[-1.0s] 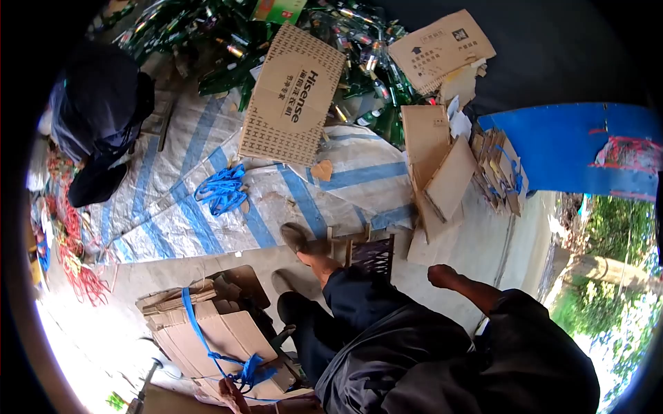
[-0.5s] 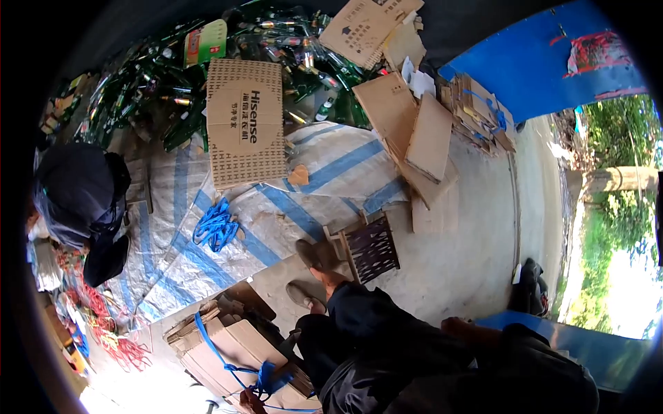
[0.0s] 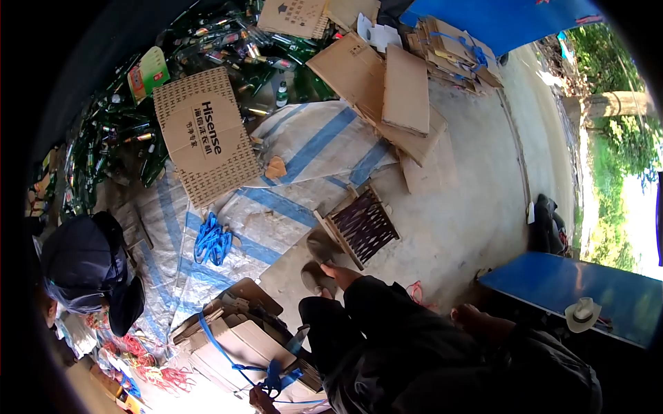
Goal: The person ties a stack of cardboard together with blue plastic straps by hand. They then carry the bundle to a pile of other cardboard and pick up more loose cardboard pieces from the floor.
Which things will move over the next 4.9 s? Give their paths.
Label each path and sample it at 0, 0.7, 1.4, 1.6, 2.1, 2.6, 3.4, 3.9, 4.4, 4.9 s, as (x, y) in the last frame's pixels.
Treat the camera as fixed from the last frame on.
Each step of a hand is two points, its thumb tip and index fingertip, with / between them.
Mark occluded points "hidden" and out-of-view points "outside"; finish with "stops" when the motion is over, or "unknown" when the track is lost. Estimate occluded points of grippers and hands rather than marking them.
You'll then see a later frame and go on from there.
cardboard bundle tied with blue straps: (249, 350) (246, 318) (309, 272) (334, 253) (391, 222) (451, 179) (498, 128) (511, 103) (493, 67) (476, 49)
left hand: (261, 390)/(257, 383) (253, 361)/(257, 362) (353, 320)/(354, 326) (381, 296)/(379, 303) (454, 239)/(449, 243) (507, 180)/(503, 180) (544, 121)/(542, 120) (540, 95)/(538, 95) (522, 56)/(520, 56) (504, 53)/(502, 48)
right hand: (454, 316)/(456, 319) (447, 351)/(446, 354) (480, 337)/(482, 338) (469, 354)/(471, 356) (489, 333)/(488, 337) (522, 276)/(520, 280) (555, 204)/(554, 208) (553, 126)/(548, 130) (532, 95)/(530, 95) (510, 77)/(508, 79)

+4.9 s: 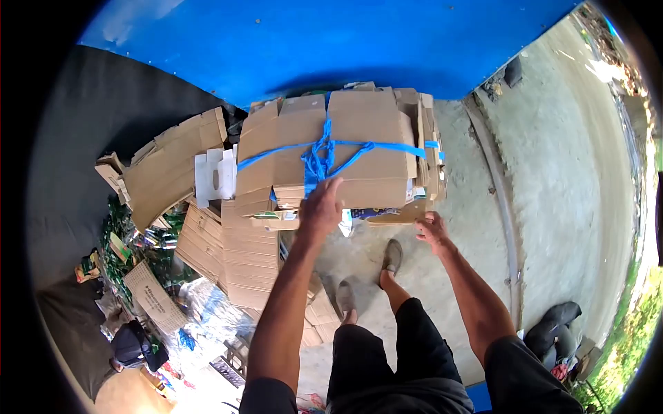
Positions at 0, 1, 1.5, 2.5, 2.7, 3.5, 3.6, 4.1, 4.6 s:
cardboard bundle tied with blue straps: (337, 153) (293, 178) stops
plain rectangular flattened cardboard box: (251, 254) (251, 254) (251, 254) (251, 254) (251, 254) (246, 276) (244, 279) (235, 310) (257, 335)
left hand: (338, 201)/(335, 178) (320, 367)/(317, 364) (355, 395)/(357, 392) (313, 359)/(314, 357) (321, 350)/(319, 348) (325, 345)/(322, 343) (326, 345)/(323, 343) (325, 345)/(323, 344) (323, 350)/(323, 349)
right hand: (417, 221)/(421, 216) (366, 305)/(367, 301) (324, 304)/(325, 300) (269, 285)/(282, 279) (263, 271)/(281, 263) (257, 259)/(262, 256) (254, 261)/(259, 257) (253, 292)/(257, 289) (273, 317)/(278, 309)

